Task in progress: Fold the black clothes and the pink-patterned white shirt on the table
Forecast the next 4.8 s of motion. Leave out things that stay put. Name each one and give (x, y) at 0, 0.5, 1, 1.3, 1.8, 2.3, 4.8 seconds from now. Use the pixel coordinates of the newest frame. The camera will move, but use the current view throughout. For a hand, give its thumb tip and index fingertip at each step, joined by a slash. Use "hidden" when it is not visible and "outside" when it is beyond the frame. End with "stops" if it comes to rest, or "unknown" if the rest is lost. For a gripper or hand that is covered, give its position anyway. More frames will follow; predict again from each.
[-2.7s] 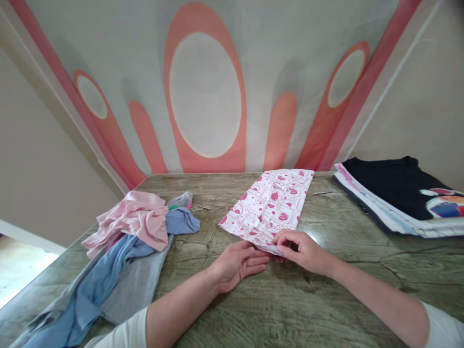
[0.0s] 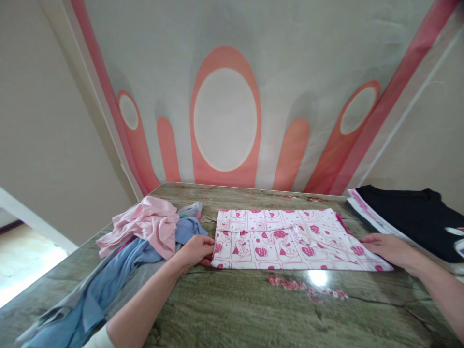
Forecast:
left hand: (223, 249)/(223, 251) (220, 244)/(218, 249) (218, 244)/(216, 250) (215, 246)/(214, 251) (216, 252)/(215, 257) (211, 262)/(206, 264) unknown
right hand: (361, 244)/(361, 246) (363, 246)/(361, 243) (356, 241)/(356, 242) (360, 242)/(359, 246) (358, 245)/(356, 248) (359, 245)/(360, 250) (337, 219)/(338, 222)

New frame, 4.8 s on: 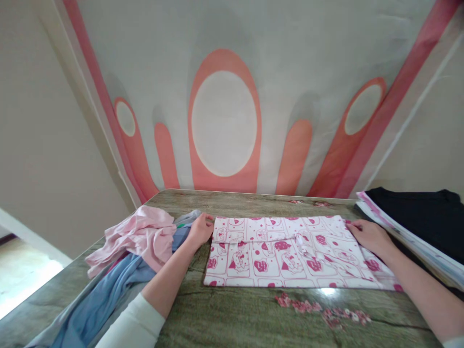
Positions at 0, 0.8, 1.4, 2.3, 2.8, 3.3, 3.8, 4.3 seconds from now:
pink-patterned white shirt: (286, 251) (269, 251) (272, 250) (282, 257) (281, 260) (291, 256) (295, 260) (291, 255)
right hand: (347, 225)/(349, 229) (323, 223)/(323, 211) (326, 222)/(329, 212) (290, 210)/(287, 205) (311, 225)/(314, 215) (312, 217)/(313, 218) (288, 210)/(289, 208) (288, 219)/(287, 208)

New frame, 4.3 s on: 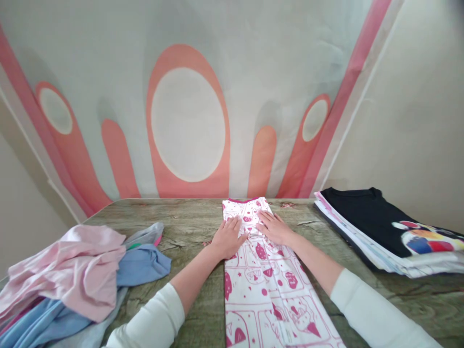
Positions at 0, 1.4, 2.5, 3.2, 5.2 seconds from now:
left hand: (248, 233)/(243, 220) (233, 214)/(229, 204) (245, 222)/(243, 210) (244, 219)/(242, 208) unknown
right hand: (258, 225)/(257, 214) (247, 212)/(252, 202) (266, 219)/(267, 209) (246, 279)/(240, 247) (333, 318)/(300, 308)

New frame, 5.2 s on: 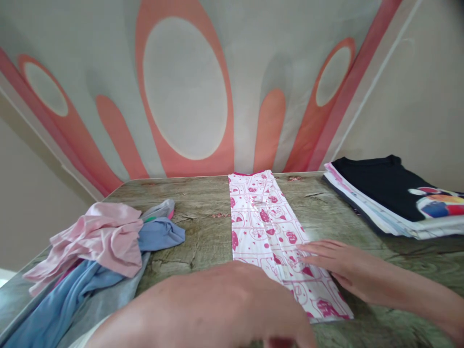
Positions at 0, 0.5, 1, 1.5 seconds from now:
pink-patterned white shirt: (266, 229) (270, 233) stops
right hand: (334, 273)/(303, 265) (377, 345)/(329, 300) (372, 330)/(334, 302) (329, 287)/(306, 282)

